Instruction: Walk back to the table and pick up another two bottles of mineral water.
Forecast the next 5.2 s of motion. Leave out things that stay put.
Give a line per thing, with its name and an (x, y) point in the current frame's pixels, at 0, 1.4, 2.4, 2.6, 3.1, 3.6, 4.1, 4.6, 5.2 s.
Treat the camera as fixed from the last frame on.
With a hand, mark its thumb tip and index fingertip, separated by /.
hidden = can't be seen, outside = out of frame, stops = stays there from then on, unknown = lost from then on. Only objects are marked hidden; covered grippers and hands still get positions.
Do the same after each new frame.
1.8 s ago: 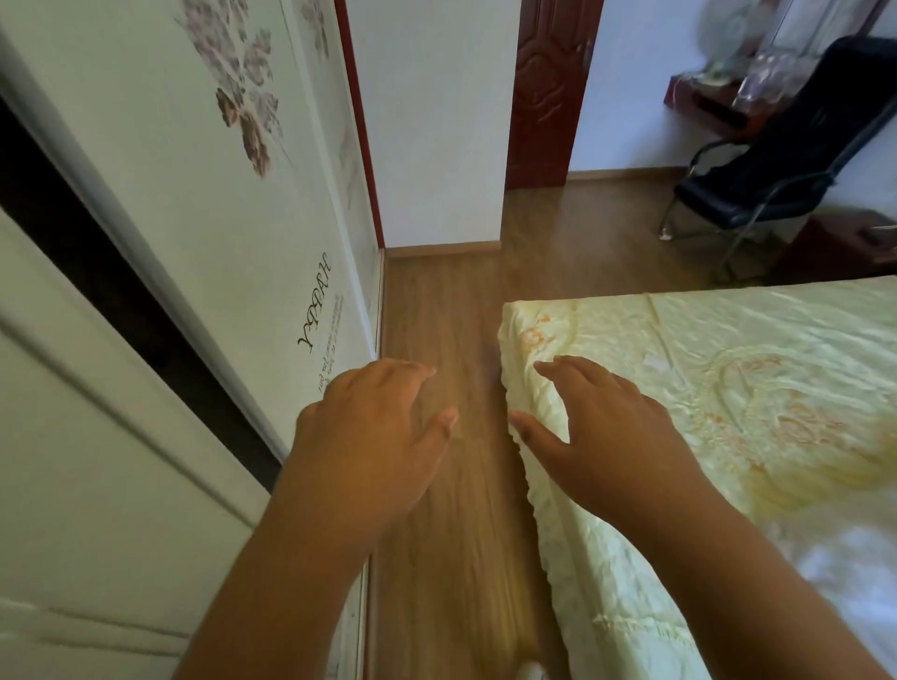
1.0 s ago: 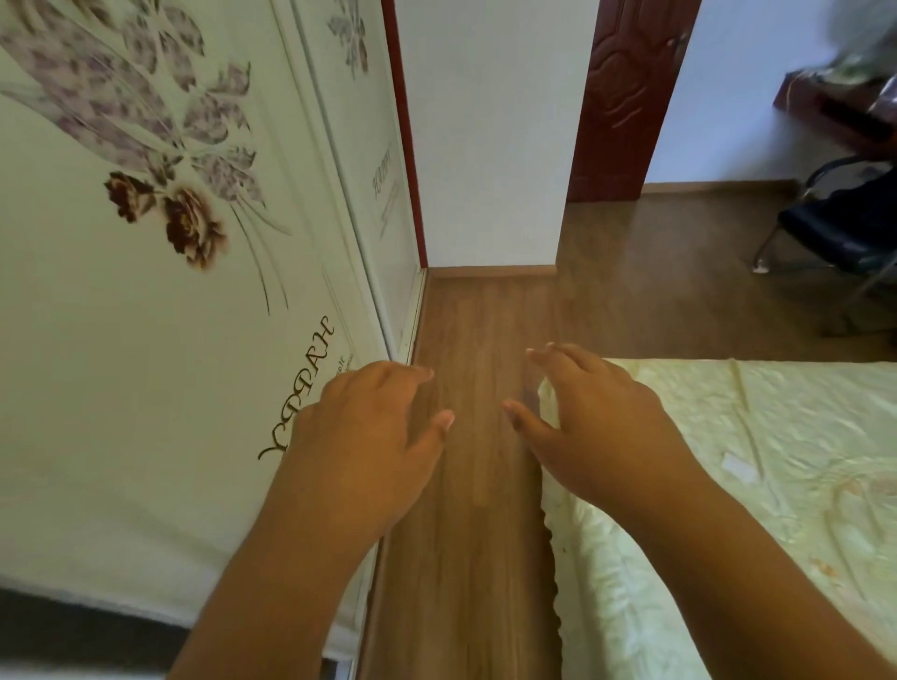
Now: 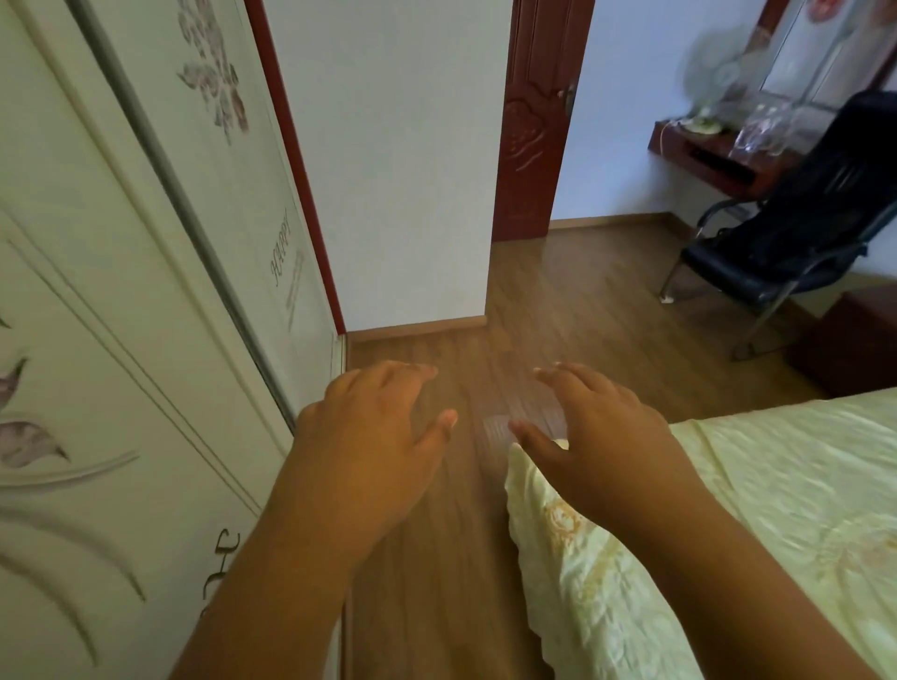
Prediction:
left hand: (454, 404)/(430, 358) (457, 167)/(449, 154) (501, 112)/(500, 104) (525, 102)/(524, 94) (586, 102)/(592, 96) (615, 93)/(623, 87) (654, 93)/(659, 89) (677, 86)/(679, 84) (682, 69)/(683, 66)
right hand: (505, 416)/(530, 360) (482, 178)/(501, 163) (510, 123)/(530, 116) (537, 110)/(556, 102) (603, 115)/(625, 108) (627, 105)/(649, 99) (666, 106)/(685, 102) (692, 92)/(706, 89) (698, 75)/(714, 70)

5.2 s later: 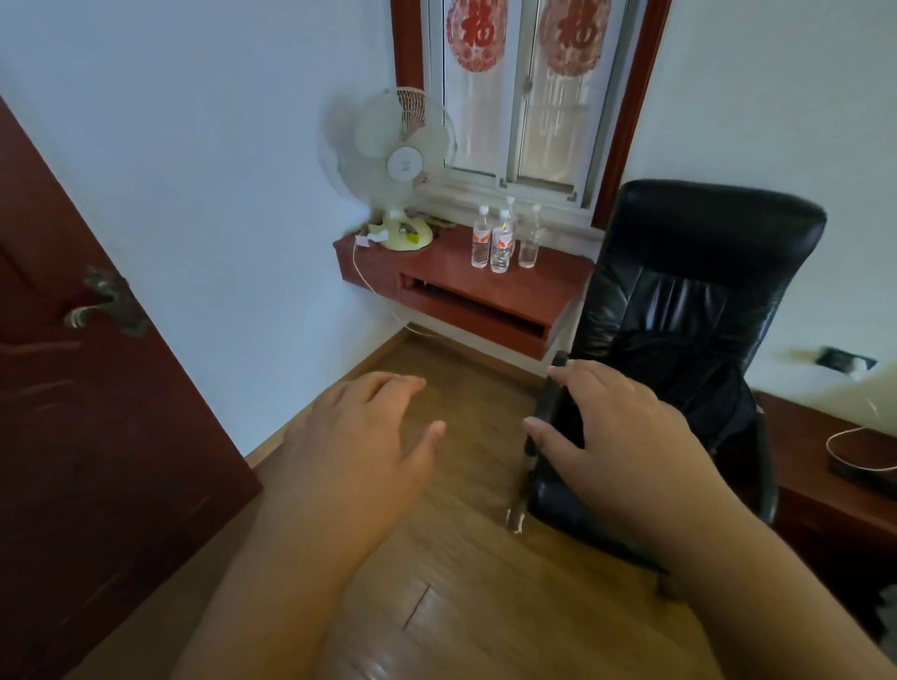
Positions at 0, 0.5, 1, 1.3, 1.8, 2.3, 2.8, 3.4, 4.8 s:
left hand: (445, 414)/(427, 363) (419, 297)/(408, 271) (449, 211)/(437, 196) (471, 194)/(462, 179) (450, 164)/(449, 153) (452, 168)/(451, 160) (476, 187)/(476, 181) (482, 214)/(488, 205) (480, 226)/(484, 219)
right hand: (522, 415)/(547, 352) (473, 298)/(492, 269) (482, 217)/(491, 198) (503, 201)/(516, 186) (479, 176)/(498, 165) (479, 179)/(494, 173) (497, 193)/(500, 198) (500, 216)/(503, 214) (491, 226)/(496, 220)

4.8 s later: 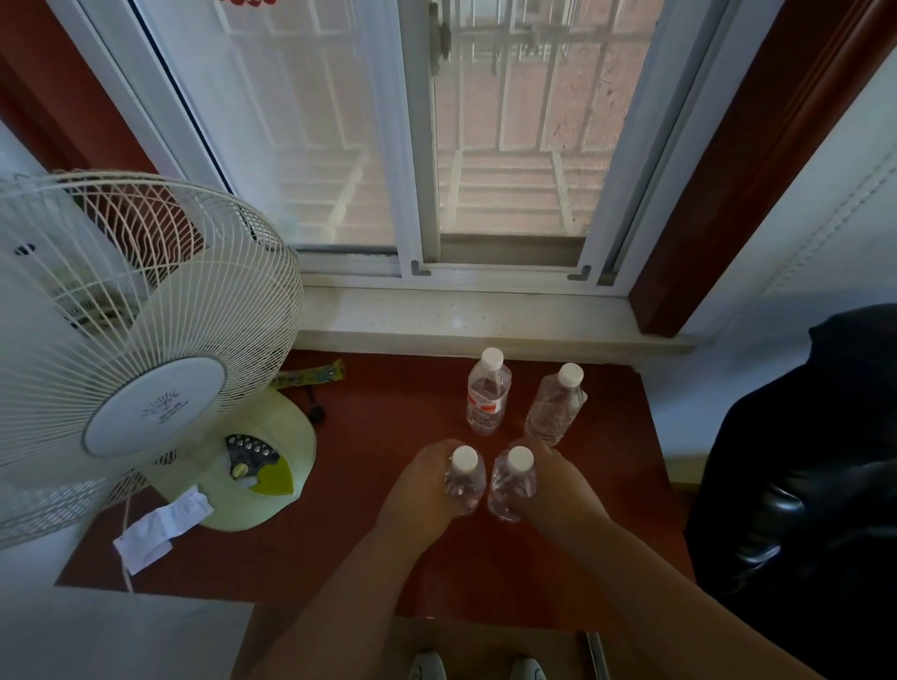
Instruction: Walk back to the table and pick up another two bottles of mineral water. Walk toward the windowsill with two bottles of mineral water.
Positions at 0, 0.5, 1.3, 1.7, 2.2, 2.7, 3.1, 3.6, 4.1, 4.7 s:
clear water bottle with white cap: (464, 480) (473, 452) (669, 585) outside hidden hidden hidden hidden hidden hidden
clear water bottle with white cap: (513, 482) (540, 436) (774, 637) outside hidden hidden hidden hidden hidden hidden
left hand: (476, 496)/(477, 471) (498, 475)/(478, 404) outside/(762, 574) unknown
right hand: (506, 489)/(508, 460) (518, 450)/(545, 389) outside/(862, 649) unknown

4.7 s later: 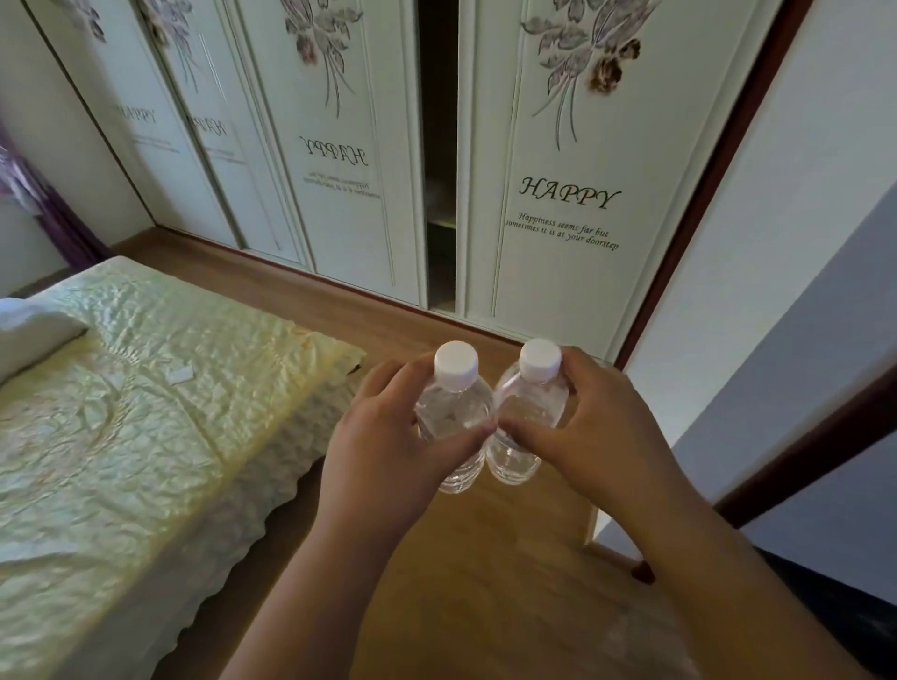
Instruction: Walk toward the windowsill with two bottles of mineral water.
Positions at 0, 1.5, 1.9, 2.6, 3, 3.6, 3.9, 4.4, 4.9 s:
clear water bottle with white cap: (454, 416) (441, 184) (430, 155) (374, 136) (369, 116) (360, 119) (339, 103) (289, 102) (252, 84)
clear water bottle with white cap: (527, 411) (480, 186) (468, 160) (404, 137) (396, 119) (386, 120) (367, 107) (311, 103) (270, 86)
left hand: (496, 433)/(451, 364) (460, 189)/(437, 157) (446, 159)/(431, 134) (389, 136)/(372, 118) (383, 116)/(359, 102) (372, 118)/(350, 107) (351, 102)/(330, 93) (302, 101)/(282, 91) (263, 84)/(238, 72)
right hand: (498, 415)/(529, 354) (465, 186)/(481, 161) (455, 161)/(475, 139) (395, 134)/(405, 127) (386, 118)/(389, 106) (379, 119)/(381, 109) (360, 109)/(363, 96) (304, 104)/(305, 92) (267, 87)/(261, 77)

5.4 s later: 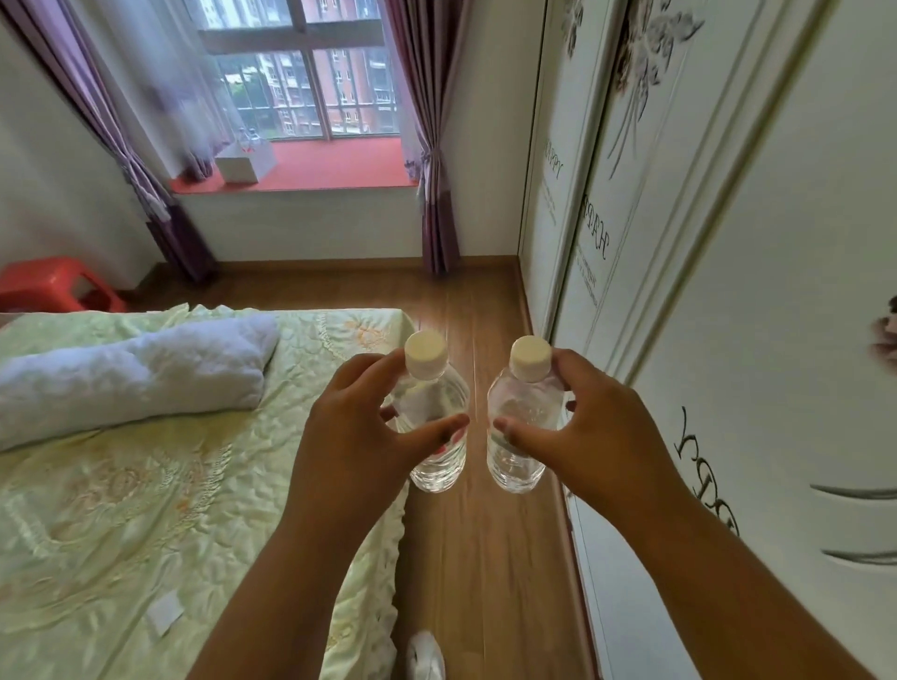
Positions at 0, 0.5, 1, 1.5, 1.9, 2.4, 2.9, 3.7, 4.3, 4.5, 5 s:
clear water bottle with white cap: (432, 411) (424, 277) (412, 224) (432, 161) (437, 151) (415, 119) (406, 102) (409, 90) (373, 79) (353, 84) (309, 75)
clear water bottle with white cap: (523, 414) (489, 289) (455, 228) (466, 169) (468, 157) (440, 126) (430, 109) (430, 86) (391, 78) (369, 81) (322, 75)
left hand: (472, 428)/(430, 350) (448, 291)/(427, 240) (432, 233)/(415, 194) (450, 165)/(426, 138) (451, 153)/(433, 134) (426, 123)/(414, 103) (417, 103)/(402, 90) (419, 92)/(403, 78) (382, 82)/(369, 67) (362, 86)/(348, 74) (318, 78)/(300, 65)
right hand: (494, 425)/(527, 356) (465, 293)/(494, 255) (436, 232)/(457, 205) (452, 170)/(465, 149) (457, 159)/(469, 139) (430, 126)/(447, 114) (422, 110)/(430, 99) (424, 88)/(426, 78) (387, 81)/(388, 70) (366, 83)/(365, 75) (324, 80)/(315, 68)

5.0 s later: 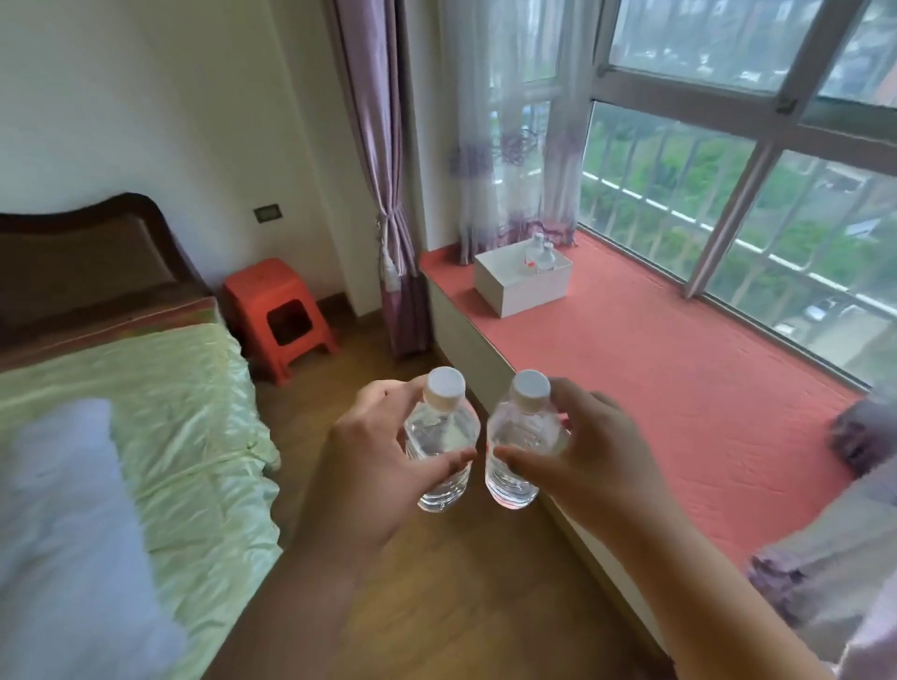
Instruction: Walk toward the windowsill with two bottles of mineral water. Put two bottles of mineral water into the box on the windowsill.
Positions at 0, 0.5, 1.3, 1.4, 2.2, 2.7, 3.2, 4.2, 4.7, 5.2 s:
clear water bottle with white cap: (442, 437) (416, 374) (353, 249) (346, 246) (354, 181) (386, 152) (420, 144) (504, 172) (522, 198) (526, 225)
clear water bottle with white cap: (521, 439) (479, 358) (390, 245) (383, 241) (386, 176) (408, 148) (441, 153) (519, 187) (529, 216) (531, 229)
left hand: (473, 460)/(444, 384) (441, 384)/(410, 334) (370, 258)/(355, 222) (362, 253)/(347, 219) (367, 184)/(351, 165) (394, 156)/(390, 138) (425, 150)/(430, 131) (505, 179)/(513, 164) (520, 205)/(532, 193) (523, 231)/(534, 222)
right hand: (509, 459)/(520, 397) (469, 371)/(478, 327) (382, 256)/(389, 223) (375, 252)/(382, 220) (377, 182)/(384, 157) (402, 155)/(409, 133) (435, 155)/(448, 144) (512, 191)/(526, 179) (519, 218)/(537, 211) (522, 231)/(536, 224)

